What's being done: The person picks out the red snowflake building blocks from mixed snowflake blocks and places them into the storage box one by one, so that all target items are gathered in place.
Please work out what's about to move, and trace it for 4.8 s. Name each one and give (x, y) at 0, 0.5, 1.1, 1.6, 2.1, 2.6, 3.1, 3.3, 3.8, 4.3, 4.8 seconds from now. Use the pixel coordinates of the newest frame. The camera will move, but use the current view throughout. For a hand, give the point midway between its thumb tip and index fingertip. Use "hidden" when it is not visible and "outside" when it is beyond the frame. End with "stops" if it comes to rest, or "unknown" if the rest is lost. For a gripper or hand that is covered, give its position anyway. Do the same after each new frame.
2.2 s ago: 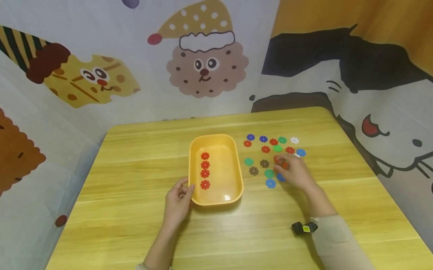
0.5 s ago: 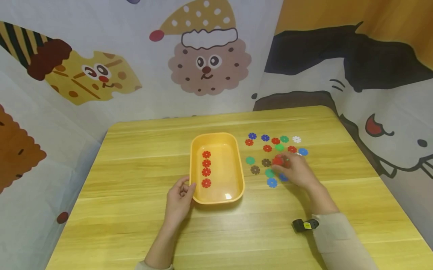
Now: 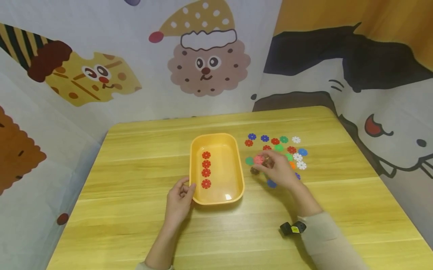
red snowflake block: (258, 160) (239, 166) (224, 171) (213, 180) (208, 192) (207, 195) stops
right hand: (256, 162) (238, 169) (223, 174) (211, 183) (206, 197) (205, 196) (229, 153) (239, 146) (247, 142) stops

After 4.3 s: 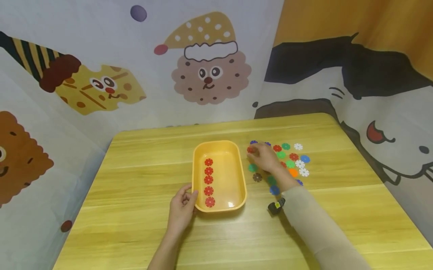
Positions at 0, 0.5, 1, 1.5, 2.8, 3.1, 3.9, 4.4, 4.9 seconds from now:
red snowflake block: (251, 149) (250, 149) (253, 151) (253, 153) (229, 147) (221, 149) (220, 158) stops
right hand: (249, 151) (250, 150) (252, 152) (251, 153) (227, 148) (219, 151) (219, 162) (216, 153) (231, 144)

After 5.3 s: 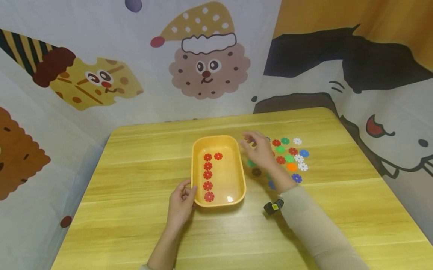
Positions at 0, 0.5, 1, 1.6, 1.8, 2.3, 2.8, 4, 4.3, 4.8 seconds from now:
red snowflake block: (270, 154) (270, 154) (270, 154) (270, 153) (270, 153) (271, 154) (271, 154) (255, 149) (250, 147) (238, 149)
right hand: (243, 139) (256, 139) (265, 143) (271, 153) (271, 154) (272, 154) (271, 154) (254, 150) (249, 148) (237, 149)

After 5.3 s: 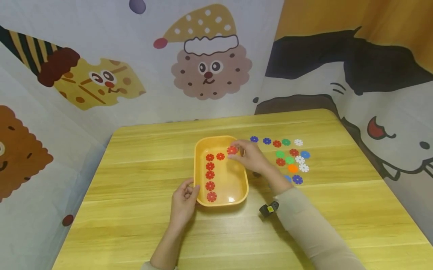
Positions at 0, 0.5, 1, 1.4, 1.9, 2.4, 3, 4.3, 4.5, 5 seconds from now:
red snowflake block: (232, 150) (224, 154) (220, 161) (219, 166) stops
right hand: (230, 151) (221, 155) (219, 166) (218, 163) (231, 147) (251, 147) (265, 151) (280, 161) stops

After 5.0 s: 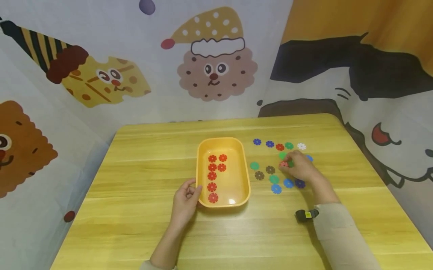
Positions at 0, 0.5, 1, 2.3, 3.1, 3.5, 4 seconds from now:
red snowflake block: (284, 164) (288, 162) (283, 169) (281, 165) (261, 156) (250, 158) (233, 163)
right hand: (283, 166) (283, 167) (284, 171) (281, 167) (260, 159) (248, 161) (232, 165)

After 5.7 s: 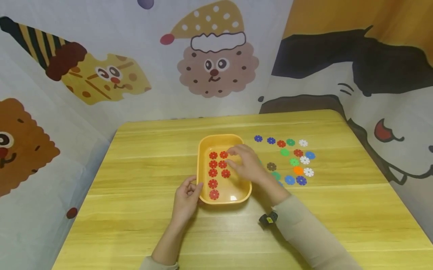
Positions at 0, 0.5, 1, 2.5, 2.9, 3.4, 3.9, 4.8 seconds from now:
red snowflake block: (281, 143) (281, 143) hidden (275, 151) (275, 150) (273, 152) (263, 152) (245, 156)
right hand: (227, 157) (247, 148) (270, 140) (277, 151) (276, 151) (271, 154) (261, 153) (244, 158)

